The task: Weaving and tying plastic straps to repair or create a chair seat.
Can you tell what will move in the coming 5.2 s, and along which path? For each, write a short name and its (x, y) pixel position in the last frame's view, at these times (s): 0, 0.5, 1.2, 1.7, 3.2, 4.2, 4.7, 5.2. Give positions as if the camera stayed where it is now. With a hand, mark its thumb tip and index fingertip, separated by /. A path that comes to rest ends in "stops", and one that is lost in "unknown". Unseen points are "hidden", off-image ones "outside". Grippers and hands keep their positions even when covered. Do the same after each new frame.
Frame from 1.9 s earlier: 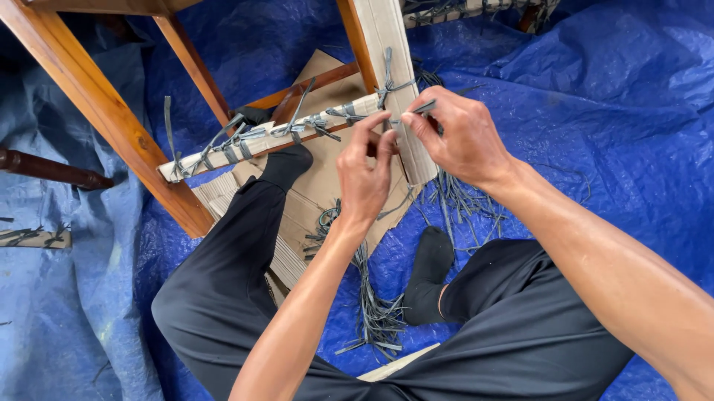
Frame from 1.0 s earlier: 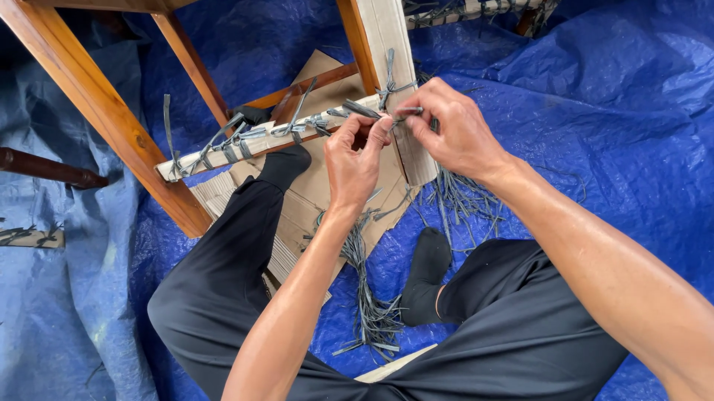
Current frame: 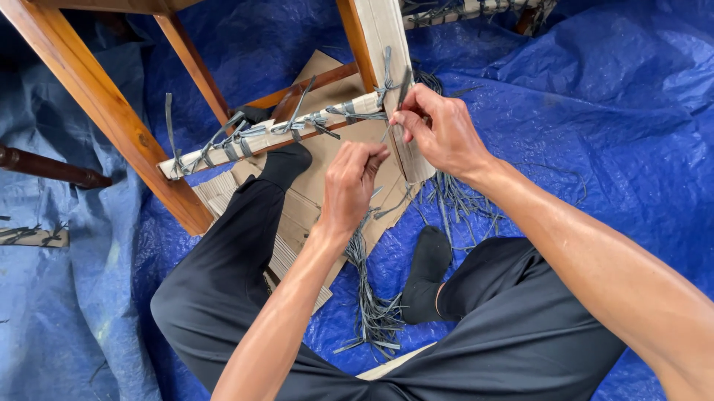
left hand: (383, 154)/(379, 148) (378, 102)/(376, 98) (391, 132)/(392, 116) (383, 110)/(382, 99) (370, 115)/(369, 113) (324, 249)/(318, 251) (321, 238)/(327, 244) (287, 225)/(299, 222)
right hand: (398, 112)/(401, 114) (387, 128)/(388, 120) (398, 127)/(400, 119) (402, 119)/(405, 114) (417, 131)/(425, 124) (354, 279)/(371, 264) (353, 281)/(357, 272) (356, 283)/(359, 278)

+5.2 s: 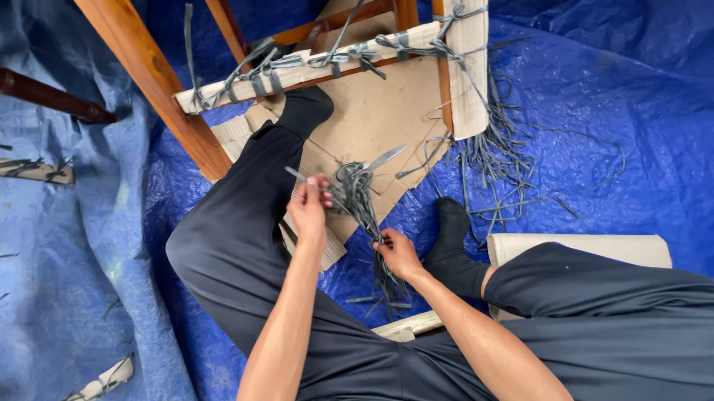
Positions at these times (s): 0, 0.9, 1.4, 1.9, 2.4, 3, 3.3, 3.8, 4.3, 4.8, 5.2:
gray plastic strap: (312, 184) (432, 157) (478, 102) (443, 79) (439, 91) (462, 101) (453, 89) (467, 102) (466, 89) (468, 91) (456, 97)
bundle of gray plastic straps: (375, 234) (418, 240) stops
left hand: (313, 179)/(324, 178) (439, 161)/(450, 169) (416, 97)/(422, 87) (420, 81)/(418, 81) (419, 112)/(412, 116) (476, 90)/(463, 91) (442, 67)/(453, 68) (455, 83)/(447, 118) (413, 89)/(423, 95) (412, 92)/(423, 90) (453, 104)/(451, 102)
right hand: (377, 245)/(380, 241) (461, 188)/(470, 157) (527, 100)/(515, 103) (502, 70)/(493, 67) (502, 99)/(494, 91) (458, 104)/(455, 93) (463, 100)/(458, 96) (469, 100)/(472, 91) (498, 84)/(506, 87) (490, 83)/(494, 88) (456, 86)/(467, 84)

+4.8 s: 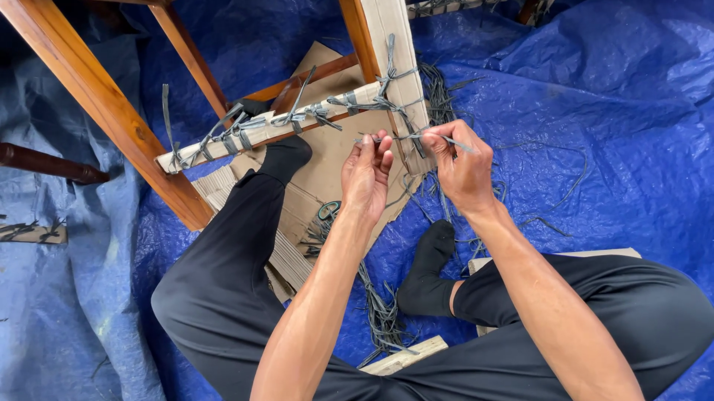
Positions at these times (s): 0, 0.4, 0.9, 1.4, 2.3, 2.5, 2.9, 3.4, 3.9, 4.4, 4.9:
gray plastic strap: (413, 136) (399, 145) (399, 134) (405, 144) (407, 134) (401, 129) stops
gray plastic strap: hidden hidden hidden hidden hidden hidden hidden hidden (298, 231) (278, 223) (230, 214)
bundle of gray plastic straps: (369, 287) (369, 287) (369, 287) (369, 287) (369, 287) (369, 287) (369, 287) (338, 264) (335, 272) (347, 266) (369, 282)
left hand: (366, 137)/(376, 135) (394, 152)/(394, 150) (384, 119)/(390, 114) (403, 143)/(400, 134) (378, 126)/(379, 132) (356, 141)/(362, 142) (300, 245)/(302, 243) (282, 237)/(285, 233) (286, 221)/(294, 226) (258, 210)/(265, 205) (208, 192)/(227, 190)
right hand: (426, 132)/(432, 135) (399, 134)/(409, 132) (402, 140)/(407, 135) (414, 142)/(413, 133) (426, 132)/(433, 133) (468, 134)/(472, 132) (351, 278)/(368, 257) (346, 271)/(346, 271) (338, 281)/(338, 280) (348, 272)/(348, 280) (350, 262)/(359, 246)

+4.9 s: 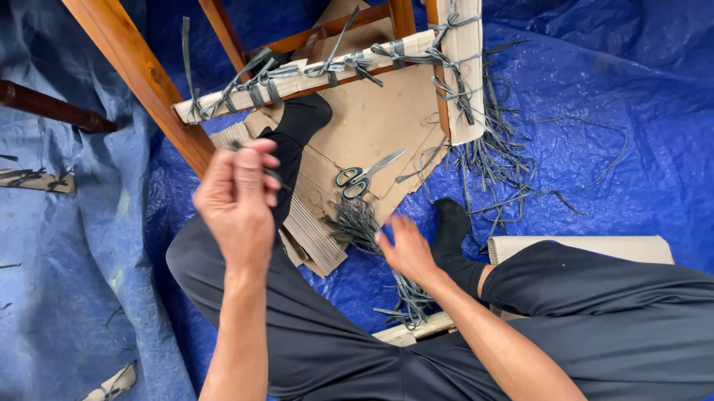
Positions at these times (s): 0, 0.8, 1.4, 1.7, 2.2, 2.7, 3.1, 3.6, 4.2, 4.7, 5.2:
gray plastic strap: (271, 176) (475, 118) (431, 108) (434, 111) (445, 116) (460, 149) (466, 147) (452, 127) (459, 121) (457, 121) (462, 128)
left hand: (250, 151)/(268, 150) (419, 117)/(433, 86) (399, 114)/(407, 107) (402, 130)/(404, 126) (433, 148)/(428, 149) (473, 150)/(467, 148) (443, 120)/(450, 120) (438, 122)/(444, 134) (396, 121)/(402, 120) (397, 119)/(404, 123) (469, 133)/(468, 125)
right hand: (378, 237)/(386, 221) (493, 118)/(487, 117) (500, 107)/(487, 106) (516, 116)/(503, 102) (495, 115)/(488, 105) (462, 154)/(447, 126) (474, 142)/(457, 128) (464, 131)/(472, 125) (521, 104)/(505, 113) (489, 113)/(481, 114) (461, 130)/(463, 118)

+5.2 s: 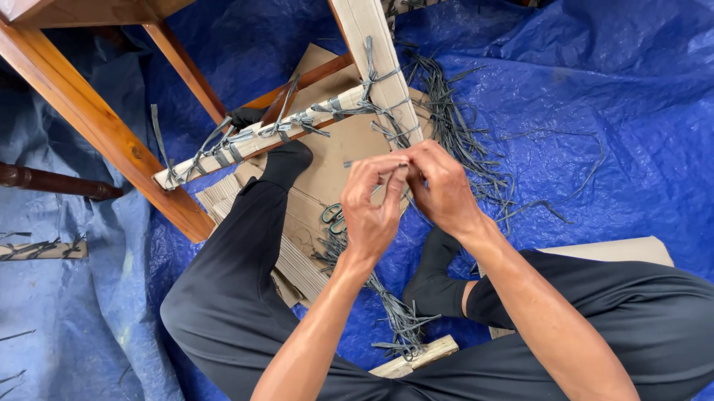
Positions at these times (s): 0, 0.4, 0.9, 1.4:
left hand: (406, 170)/(403, 163) (387, 152)/(397, 144) (405, 162)/(398, 156) (397, 150)/(398, 157)

